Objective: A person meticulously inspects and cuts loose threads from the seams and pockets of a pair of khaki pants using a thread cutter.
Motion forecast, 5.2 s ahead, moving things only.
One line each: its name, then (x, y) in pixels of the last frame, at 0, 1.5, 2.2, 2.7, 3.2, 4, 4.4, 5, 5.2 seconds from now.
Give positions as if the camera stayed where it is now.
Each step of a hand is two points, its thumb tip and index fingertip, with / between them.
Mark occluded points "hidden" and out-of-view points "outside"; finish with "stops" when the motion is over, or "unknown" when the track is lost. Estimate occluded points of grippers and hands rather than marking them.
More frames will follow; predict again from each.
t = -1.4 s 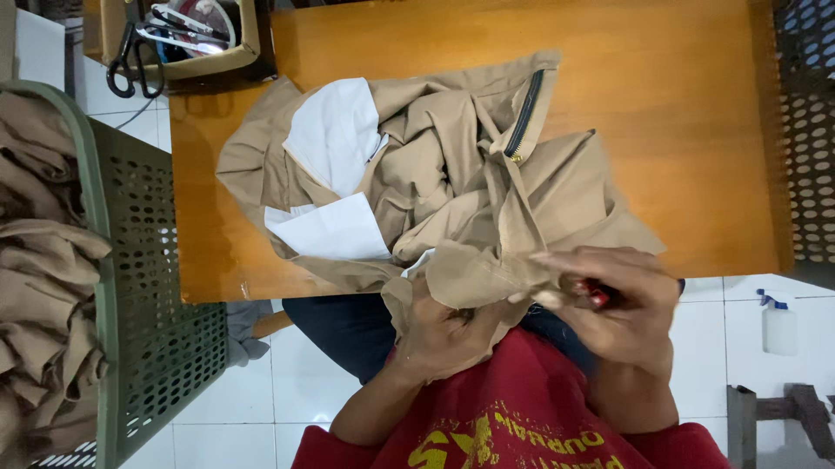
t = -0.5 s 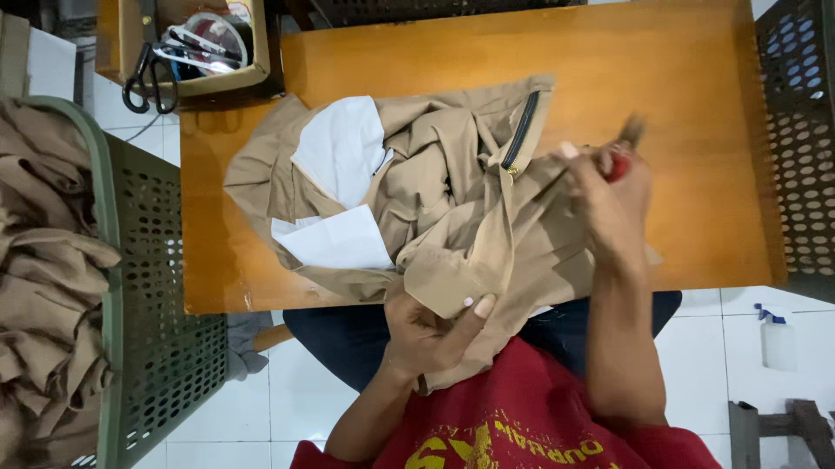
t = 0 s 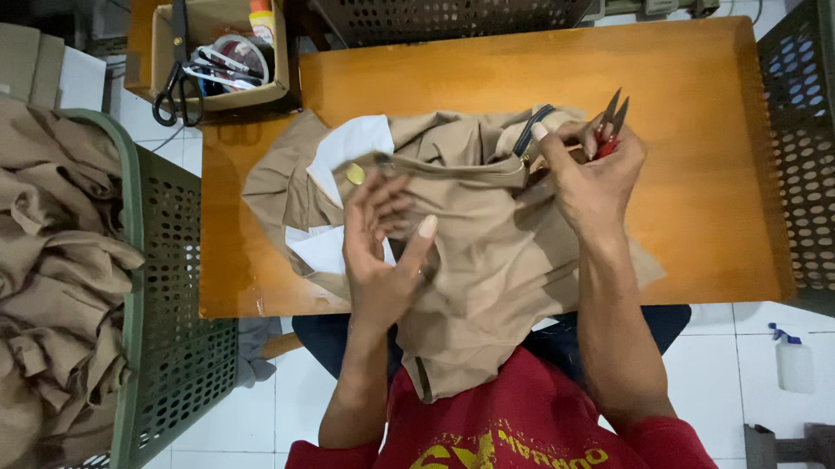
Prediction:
khaki pants: (450, 234) (605, 95) (479, 202) (474, 203) (519, 173) (503, 189) (504, 205) (527, 211) (527, 193)
red thread cutter: (608, 130) hidden (582, 250) (597, 135) (616, 115) (664, 65) (653, 13) (622, 227) (627, 244)
left hand: (433, 221)/(375, 172) outside (356, 282)/(367, 263) (349, 208)/(347, 209) (243, 83)/(284, 97) (369, 172)/(328, 147) (521, 151)/(475, 173) (531, 180)/(492, 216) (527, 201)/(493, 230)
right hand: (549, 133)/(588, 153) outside (533, 233)/(549, 239) (574, 131)/(584, 140) outside (568, 70)/(637, 102) (545, 39)/(627, 58) (566, 191)/(578, 185) (584, 212)/(586, 214)

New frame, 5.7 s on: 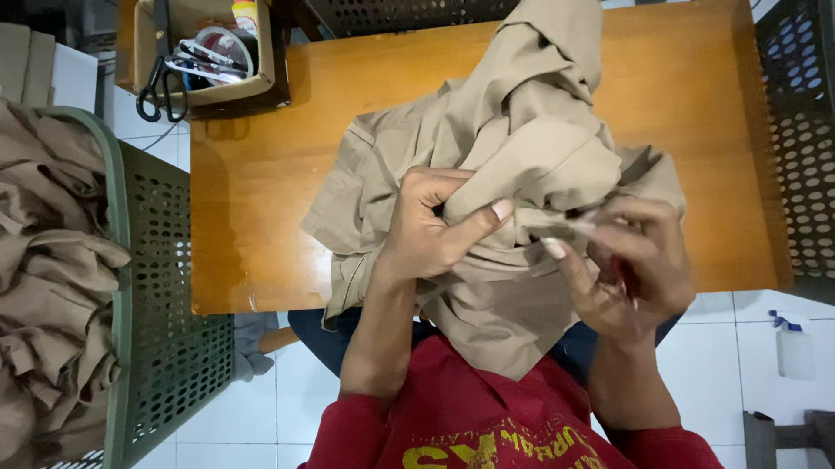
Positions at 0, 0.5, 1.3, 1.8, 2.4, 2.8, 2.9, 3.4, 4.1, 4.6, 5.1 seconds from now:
red thread cutter: (621, 278) (575, 303) (600, 308) (567, 270) (565, 267) (563, 266) (564, 266) (550, 259) (543, 253) (548, 260) (544, 253)
left hand: (507, 209)/(475, 235) (518, 218)/(475, 240) (521, 239)/(477, 235) (518, 239)/(474, 240) (519, 238)/(471, 240) (518, 239)/(475, 240) (518, 239)/(477, 238) (512, 228)/(479, 242) (508, 224)/(469, 241) stops
right hand: (557, 234)/(577, 225) (554, 229)/(544, 228) (579, 305)/(566, 256) (561, 257)/(566, 251) (556, 257)/(563, 252) (556, 256)/(562, 252) (555, 254)/(562, 248) (544, 259)/(560, 248) (543, 256)/(548, 244) (556, 266)/(558, 247) (538, 255)/(555, 242)

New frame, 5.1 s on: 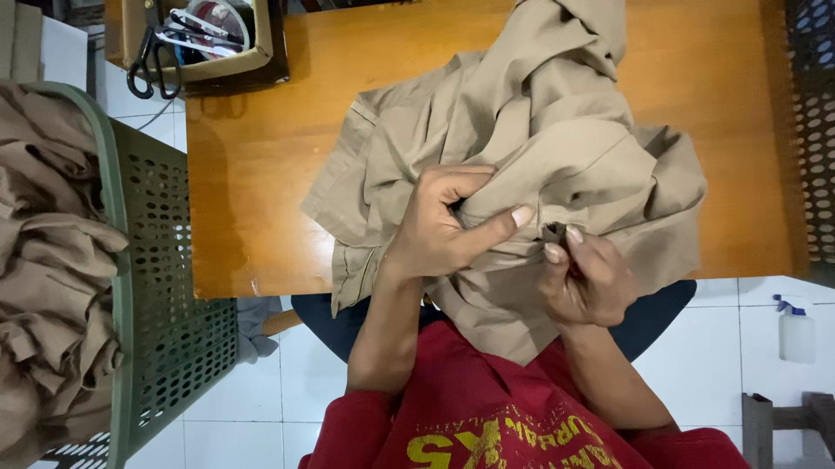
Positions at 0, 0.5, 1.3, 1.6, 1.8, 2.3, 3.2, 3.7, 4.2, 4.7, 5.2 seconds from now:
khaki pants: (522, 182) (523, 179) (522, 179) (519, 182) (510, 178) (510, 179) (517, 184) (526, 186) (537, 183) (564, 167) (577, 165)
red thread cutter: (558, 240) (554, 236) (587, 266) (583, 243) (591, 236) (700, 296) hidden hidden (764, 252) (576, 317) (535, 362)
left hand: (525, 207)/(478, 228) (525, 208)/(487, 227) (526, 206)/(483, 224) (516, 218)/(478, 236) (453, 239)/(461, 202) (354, 245)/(334, 229) (299, 181)/(303, 186) (350, 208)/(349, 190) (416, 239)/(403, 181) (427, 245)/(448, 217) (439, 190)/(449, 179)
right hand: (552, 243)/(571, 229) (551, 243)/(558, 230) (580, 263)/(597, 232) (551, 221)/(566, 199) (564, 205)/(561, 212) (654, 272)/(670, 291) unknown

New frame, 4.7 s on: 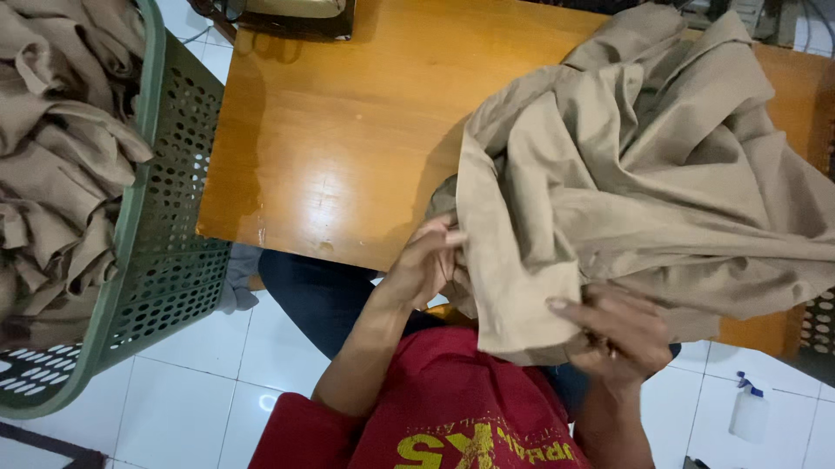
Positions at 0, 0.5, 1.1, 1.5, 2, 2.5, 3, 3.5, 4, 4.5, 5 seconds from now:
khaki pants: (626, 195) (635, 197) (634, 191) (643, 191) (639, 192) (635, 194) (655, 193) (630, 206) (630, 203) (603, 200) (591, 213)
red thread cutter: (603, 344) (546, 379) (580, 258) (572, 264) (554, 279) (522, 271) (598, 231) (693, 345) (685, 361) (679, 328) (655, 131)
left hand: (463, 238)/(485, 217) (482, 188)/(495, 180) (493, 215)/(509, 201) (497, 218)/(506, 209) (487, 211)/(493, 201) (477, 196)/(481, 165) (484, 206)/(492, 197) (447, 171)/(483, 175) (490, 145)/(503, 133) (407, 83)/(412, 24) (427, 200)/(420, 151)
right hand: (572, 328)/(555, 304) (501, 388)/(514, 371) (523, 244)/(535, 219) (531, 239)/(525, 239) (525, 243)/(513, 254) (507, 257)/(505, 254) (578, 195)/(584, 227) (647, 312)/(670, 322) (640, 324)/(642, 336) (641, 281)/(642, 297) (582, 149)/(601, 131)

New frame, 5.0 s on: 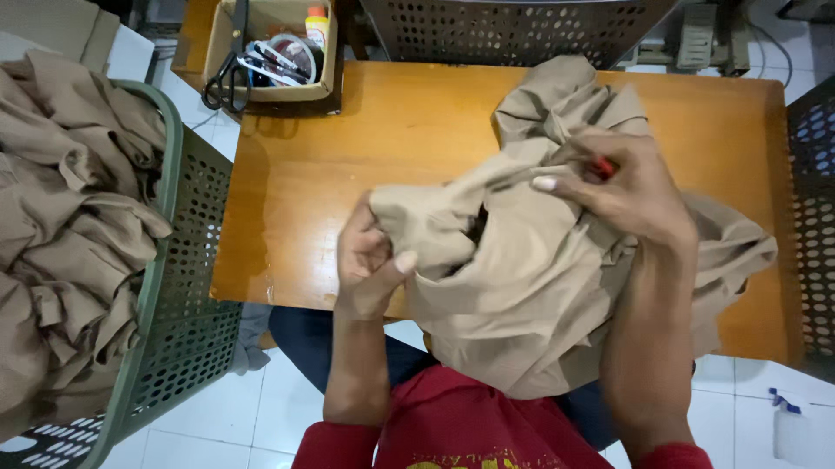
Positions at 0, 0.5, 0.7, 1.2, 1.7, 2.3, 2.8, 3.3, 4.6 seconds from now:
khaki pants: (555, 241) (559, 233) (566, 228) (568, 225) (565, 225) (561, 221) (560, 221) (560, 218) (562, 211)
red thread cutter: (598, 165) (685, 276) (686, 286) (607, 336) (619, 379) (561, 353) (538, 348) (540, 332) (523, 260)
left hand: (409, 245)/(399, 203) (441, 273)/(440, 250) (457, 299)/(445, 238) (476, 321)/(448, 305) (469, 325)/(444, 320) (424, 266)/(396, 296) (447, 300)/(451, 320) (432, 263)/(433, 280) (429, 294)/(447, 287)
right hand: (539, 186)/(553, 169) (632, 247)/(646, 253) (634, 262)/(650, 264) (576, 297)/(573, 297) (590, 308)/(594, 319) (539, 299)/(535, 310) (512, 300)/(515, 314) (514, 333)/(529, 298) (498, 249)/(495, 245)

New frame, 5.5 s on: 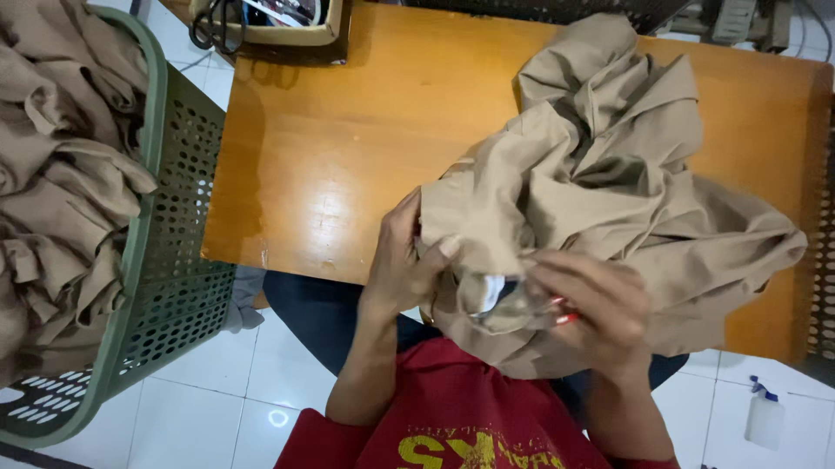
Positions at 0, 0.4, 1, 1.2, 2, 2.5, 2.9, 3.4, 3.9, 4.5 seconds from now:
khaki pants: (594, 208) (587, 210) (585, 219) (586, 222) (591, 192) (589, 210) (601, 209) (610, 205) (592, 206) (558, 212)
red thread cutter: (555, 313) (600, 250) (705, 280) (707, 282) (619, 262) (517, 355) (660, 282) (654, 277) (653, 230) hidden
left hand: (464, 239)/(462, 192) (455, 240)/(442, 250) (444, 236)/(437, 239) (456, 246)/(451, 246) (495, 238)/(493, 193) (474, 208)/(466, 167) (527, 243)/(500, 198) (544, 239)/(508, 187) (521, 221)/(520, 192) (393, 132)/(379, 99)
right hand: (528, 297)/(529, 268) (571, 243)/(579, 194) (675, 240)/(673, 250) (666, 229)/(679, 232) (556, 229)/(563, 229) (472, 356)/(477, 342) (610, 248)/(635, 240) (594, 243)/(609, 233) (599, 241)/(600, 219) (786, 220)/(752, 213)

